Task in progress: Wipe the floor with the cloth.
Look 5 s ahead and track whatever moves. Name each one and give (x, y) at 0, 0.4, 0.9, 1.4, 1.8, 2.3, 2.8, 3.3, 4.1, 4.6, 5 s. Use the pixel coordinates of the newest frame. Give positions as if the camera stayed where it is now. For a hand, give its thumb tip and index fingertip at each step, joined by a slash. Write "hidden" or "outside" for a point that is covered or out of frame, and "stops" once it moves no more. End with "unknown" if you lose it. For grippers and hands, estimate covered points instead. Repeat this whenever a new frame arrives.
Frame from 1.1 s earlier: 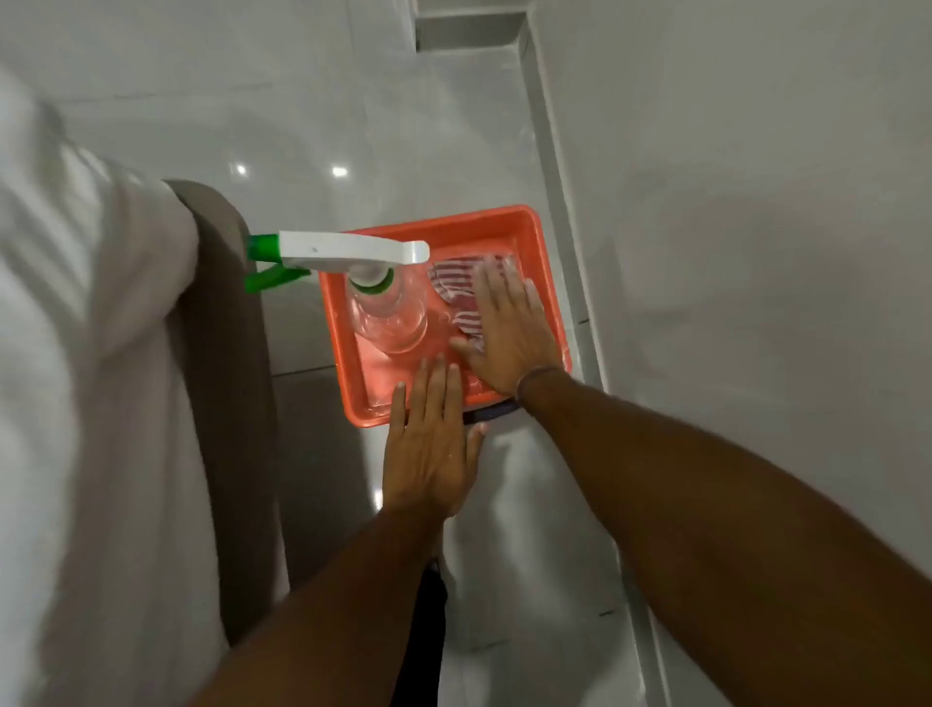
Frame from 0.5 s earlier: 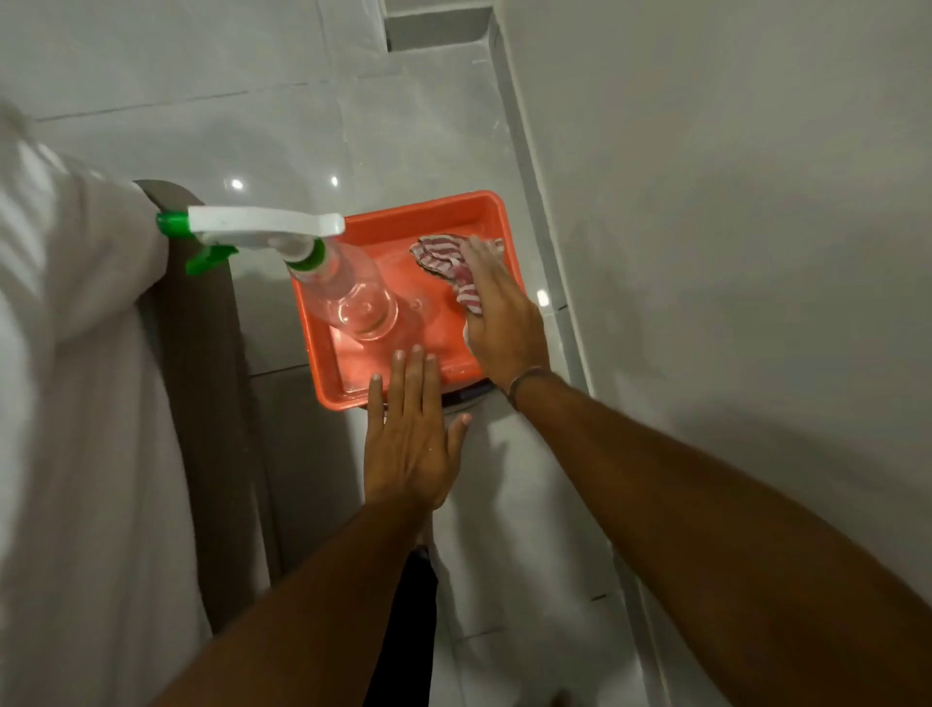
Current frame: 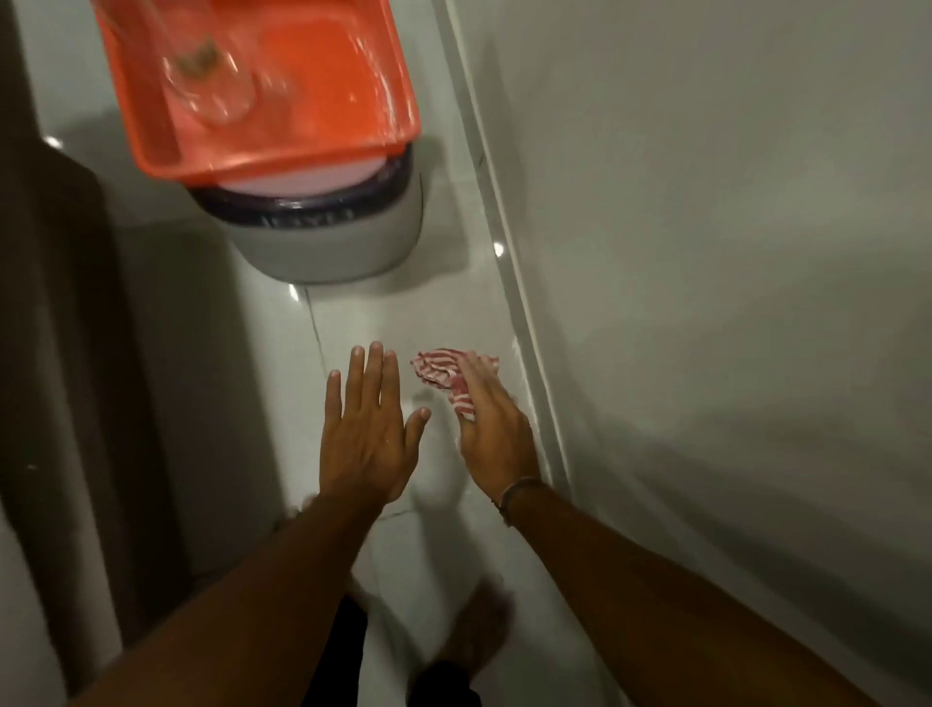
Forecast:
red and white striped cloth: (451, 375) (459, 353) (474, 304) (491, 372) (507, 434) (518, 474) (480, 325) (489, 348) (485, 329) (498, 366) (511, 424)
right hand: (457, 402)/(467, 357) (464, 375)/(469, 340) (476, 325)/(489, 295) (498, 389)/(507, 365) (511, 450)/(523, 425) (516, 485)/(528, 459) (489, 354)/(499, 326) (492, 370)/(503, 340) (487, 350)/(503, 319) (492, 379)/(509, 349) (514, 444)/(526, 418)

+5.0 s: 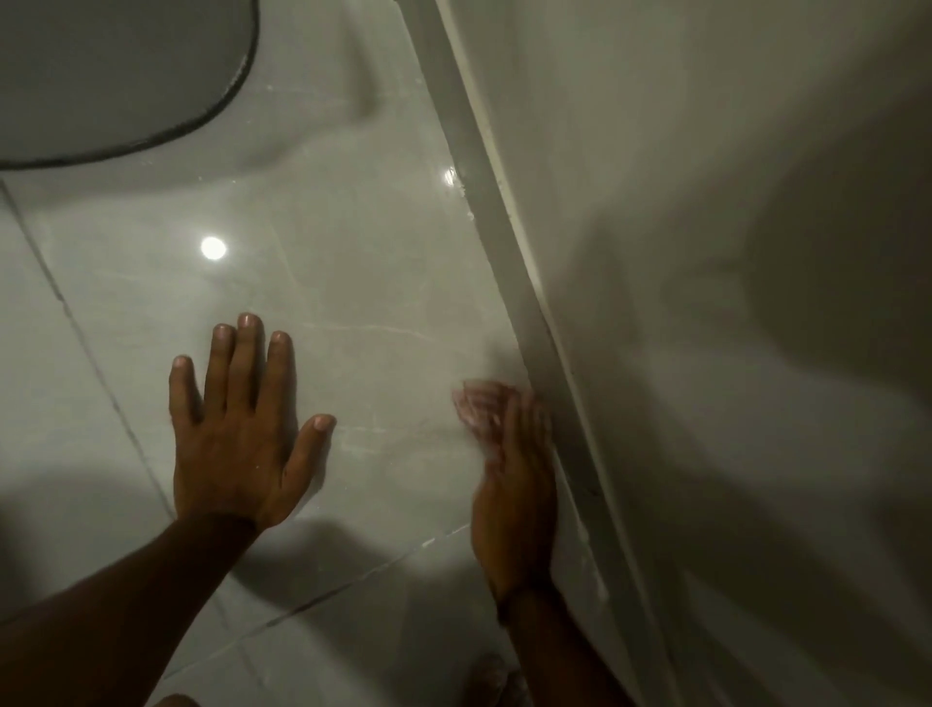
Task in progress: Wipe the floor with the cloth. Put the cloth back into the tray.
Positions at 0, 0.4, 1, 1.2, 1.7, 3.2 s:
red and white striped cloth: (495, 413) (435, 270) (375, 122) (451, 322) (414, 220) hidden
right hand: (503, 450)/(519, 398) (437, 300)/(458, 239) (407, 186)/(411, 116) (474, 371)/(486, 322) (428, 270)/(444, 203) unknown

